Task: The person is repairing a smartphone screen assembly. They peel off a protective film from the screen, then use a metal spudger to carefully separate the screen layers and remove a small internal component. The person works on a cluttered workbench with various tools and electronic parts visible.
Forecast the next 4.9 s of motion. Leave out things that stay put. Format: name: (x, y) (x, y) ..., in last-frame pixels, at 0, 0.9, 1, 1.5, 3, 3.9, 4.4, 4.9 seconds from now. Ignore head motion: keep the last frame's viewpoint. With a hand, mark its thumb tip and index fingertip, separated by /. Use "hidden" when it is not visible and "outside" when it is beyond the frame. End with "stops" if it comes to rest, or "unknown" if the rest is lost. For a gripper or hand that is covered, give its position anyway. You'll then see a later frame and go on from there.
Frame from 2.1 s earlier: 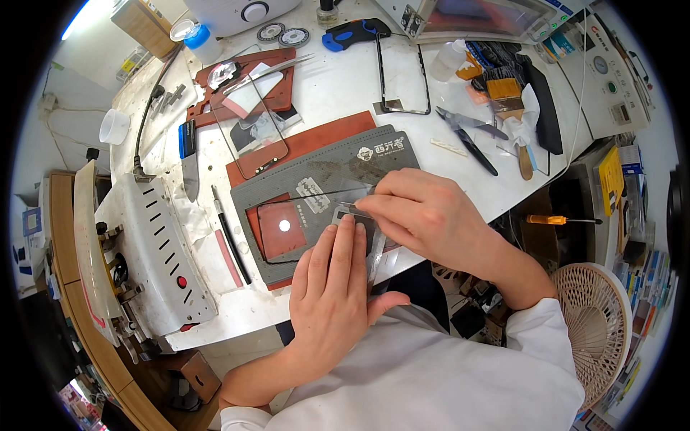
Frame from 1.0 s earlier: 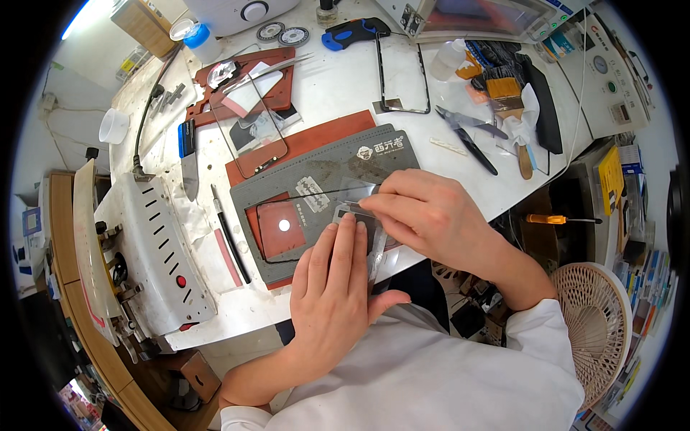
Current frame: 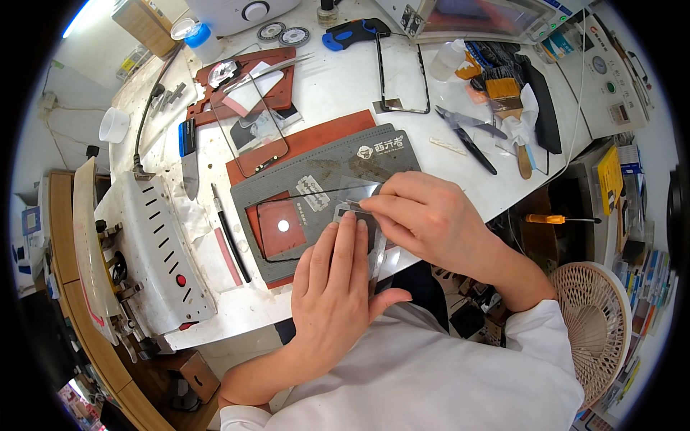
black phone screen assembly with clear film: (369, 239) (370, 241) (370, 241) (362, 236) (328, 242) (328, 242) (328, 242) hidden
small silver razor blade: (355, 203) (354, 204) (354, 200) (344, 185) (431, 122) (395, 159) (395, 159) hidden
left hand: (408, 293)/(355, 229) (409, 291)/(359, 228) (409, 291)/(358, 228) (399, 289)/(348, 232) (358, 315)/(346, 286) outside outside outside
right hand: (382, 221)/(375, 206) (384, 221)/(374, 204) (384, 214)/(373, 198) (372, 185)/(364, 174) (438, 129)/(432, 118) (479, 170)/(472, 164) (496, 159)/(490, 145) unknown

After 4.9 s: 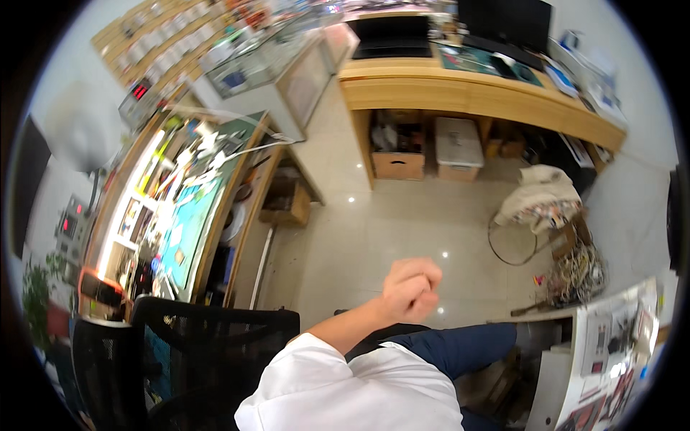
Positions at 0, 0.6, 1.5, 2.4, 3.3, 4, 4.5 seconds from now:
phone display with gray metal backplate: hidden (168, 292) (168, 292) (168, 292) (173, 287) (171, 293) (189, 248)
left hand: (432, 285)/(417, 294) (238, 219)/(233, 215) (321, 334)/(322, 348) (231, 342)/(220, 336) (189, 318)/(163, 308) (195, 322)/(164, 313) (195, 321)/(163, 315)

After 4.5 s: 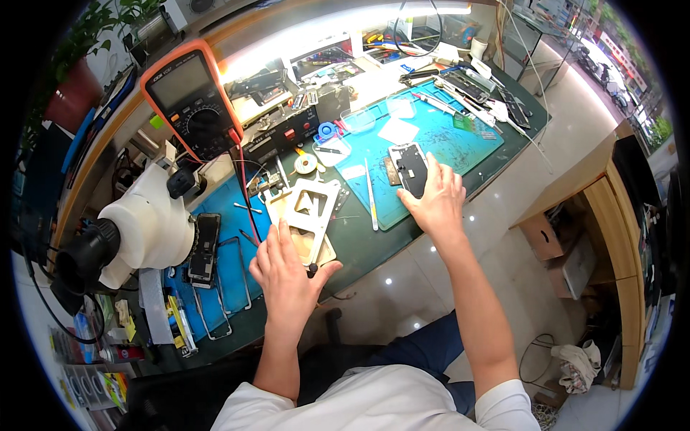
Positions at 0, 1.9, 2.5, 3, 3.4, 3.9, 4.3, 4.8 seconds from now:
slim metal spudger: (370, 194) outside hidden outside outside hidden hidden hidden
left hand: (332, 265)/(281, 221) (470, 356)/(471, 355) (460, 398)/(476, 390) outside outside outside outside outside
right hand: (404, 192)/(430, 154) outside outside outside outside outside outside outside

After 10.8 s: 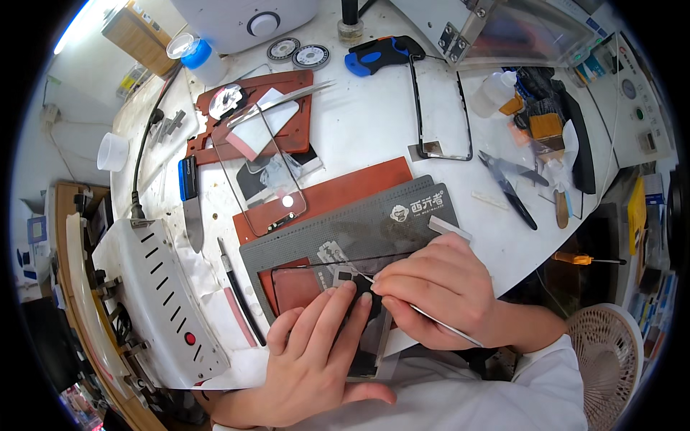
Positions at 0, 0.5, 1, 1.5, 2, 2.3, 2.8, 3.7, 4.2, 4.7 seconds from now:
slim metal spudger: (420, 310) (421, 311) (420, 314) (420, 316) (421, 313) (422, 310) (418, 310) (425, 281) (433, 273) (440, 274)
right hand: (391, 297)/(386, 285) (395, 297)/(388, 286) (391, 296)/(387, 287) (393, 293)/(386, 285) (392, 294)/(388, 286) (386, 287)/(386, 282) (387, 282)/(382, 280) (387, 279)/(385, 271) (391, 277)/(390, 269) (397, 280)/(394, 270)

